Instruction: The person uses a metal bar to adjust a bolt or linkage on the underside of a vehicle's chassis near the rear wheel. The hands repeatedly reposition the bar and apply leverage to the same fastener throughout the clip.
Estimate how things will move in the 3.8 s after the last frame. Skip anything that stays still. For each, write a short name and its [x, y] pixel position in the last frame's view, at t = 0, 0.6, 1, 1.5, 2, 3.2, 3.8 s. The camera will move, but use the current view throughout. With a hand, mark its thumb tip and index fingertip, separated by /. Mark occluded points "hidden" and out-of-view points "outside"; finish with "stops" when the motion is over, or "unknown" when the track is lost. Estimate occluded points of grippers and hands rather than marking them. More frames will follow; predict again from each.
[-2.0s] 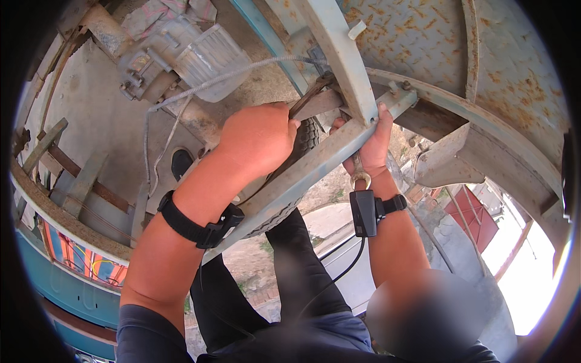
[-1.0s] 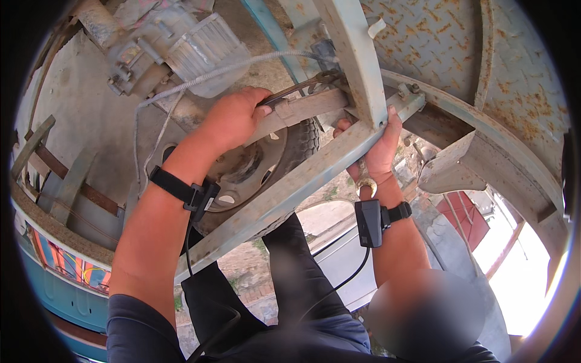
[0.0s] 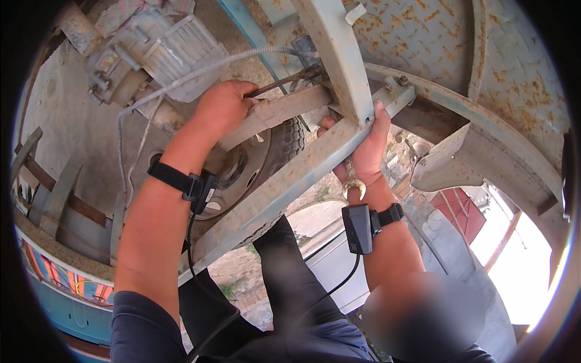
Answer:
dark rusty wrench: [275, 85] [271, 85] [291, 94] [267, 99] [270, 86] [262, 101] [269, 91]
left hand: [253, 103]/[256, 92] [246, 105]/[245, 96] [278, 121]/[260, 125] [248, 124]/[243, 117] [249, 102]/[251, 90] [243, 129]/[234, 128] [244, 111]/[250, 96]

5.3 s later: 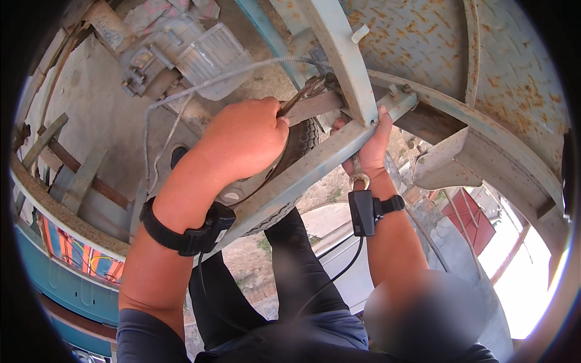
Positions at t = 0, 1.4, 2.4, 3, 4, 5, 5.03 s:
dark rusty wrench: [294, 100] [292, 92] [284, 100] [293, 89] [313, 97] [291, 93] [291, 93]
left hand: [281, 121]/[267, 124] [267, 108]/[271, 95] [265, 118]/[269, 105] [274, 101]/[274, 92] [305, 122]/[287, 124] [272, 108]/[273, 99] [272, 107]/[273, 98]

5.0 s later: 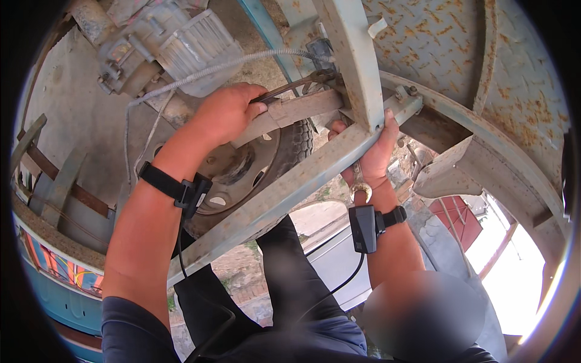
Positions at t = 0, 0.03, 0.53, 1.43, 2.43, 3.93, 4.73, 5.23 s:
dark rusty wrench: [283, 89] [284, 89] [279, 80] [287, 85] [307, 96] [292, 82] [289, 102] [280, 94]
left hand: [262, 106]/[263, 95] [262, 105]/[264, 94] [260, 98]/[258, 94] [268, 95]/[269, 88] [294, 122]/[278, 123] [270, 92]/[272, 84] [278, 124]/[263, 124] [263, 112]/[263, 102]

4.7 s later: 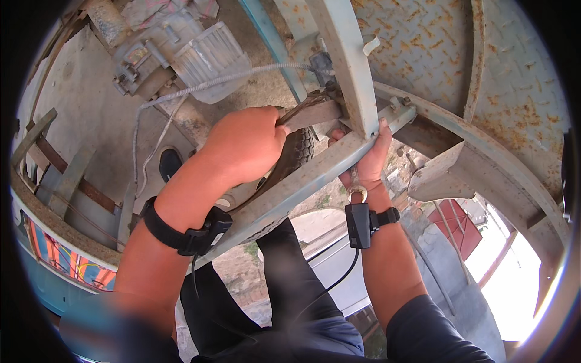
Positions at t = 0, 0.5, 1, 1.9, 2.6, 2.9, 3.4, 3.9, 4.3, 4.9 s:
dark rusty wrench: [293, 112] [285, 105] [293, 93] [300, 93] [315, 105] [309, 105] [282, 107] [290, 99] [294, 96] [297, 97]
left hand: [282, 131]/[269, 131] [269, 120]/[269, 111] [271, 103]/[273, 94] [277, 105]/[281, 95] [303, 134]/[286, 133] [295, 125]/[280, 129] [259, 127]/[260, 116] [266, 113]/[270, 102] [273, 105]/[277, 96] [276, 110]/[276, 104]

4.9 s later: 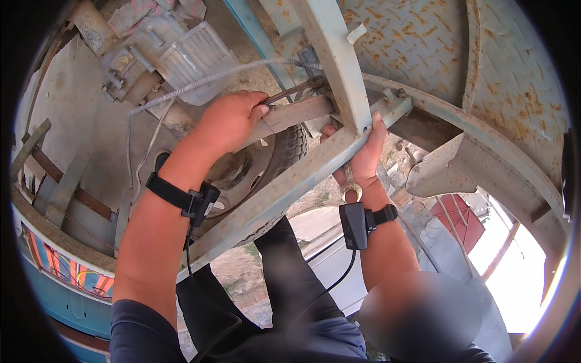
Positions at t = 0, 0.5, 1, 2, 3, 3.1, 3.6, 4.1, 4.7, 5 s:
dark rusty wrench: [286, 93] [277, 106] [248, 104] [284, 89] [304, 94] [300, 99] [271, 103] [279, 95] [284, 76] [273, 93]
left hand: [264, 108]/[265, 101] [264, 124]/[254, 124] [233, 122]/[231, 111] [265, 100]/[268, 92] [289, 126]/[274, 127] [284, 127]/[271, 128] [252, 124]/[250, 111] [258, 112]/[261, 100] [264, 96]/[268, 87] [255, 106]/[259, 95]

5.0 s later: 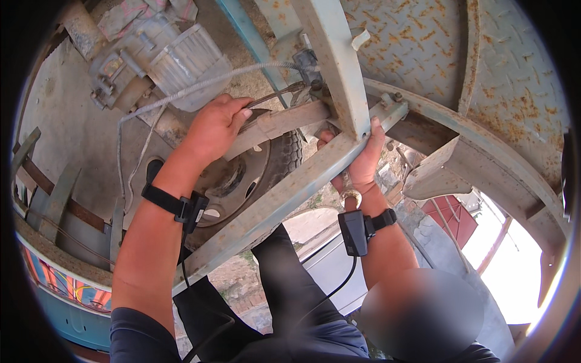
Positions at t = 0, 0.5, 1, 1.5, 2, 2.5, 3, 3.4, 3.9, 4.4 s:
dark rusty wrench: [267, 98] [277, 92] [279, 93] [300, 106] [270, 106] [275, 96] [277, 98] [301, 101] [261, 109] [266, 99]
left hand: [249, 112]/[253, 100] [256, 104]/[261, 93] [261, 106]/[263, 96] [286, 138]/[273, 135] [249, 128]/[250, 110] [252, 112]/[257, 99] [256, 113]/[258, 102] [287, 132]/[274, 126] [241, 129]/[243, 112] [246, 113]/[253, 98]

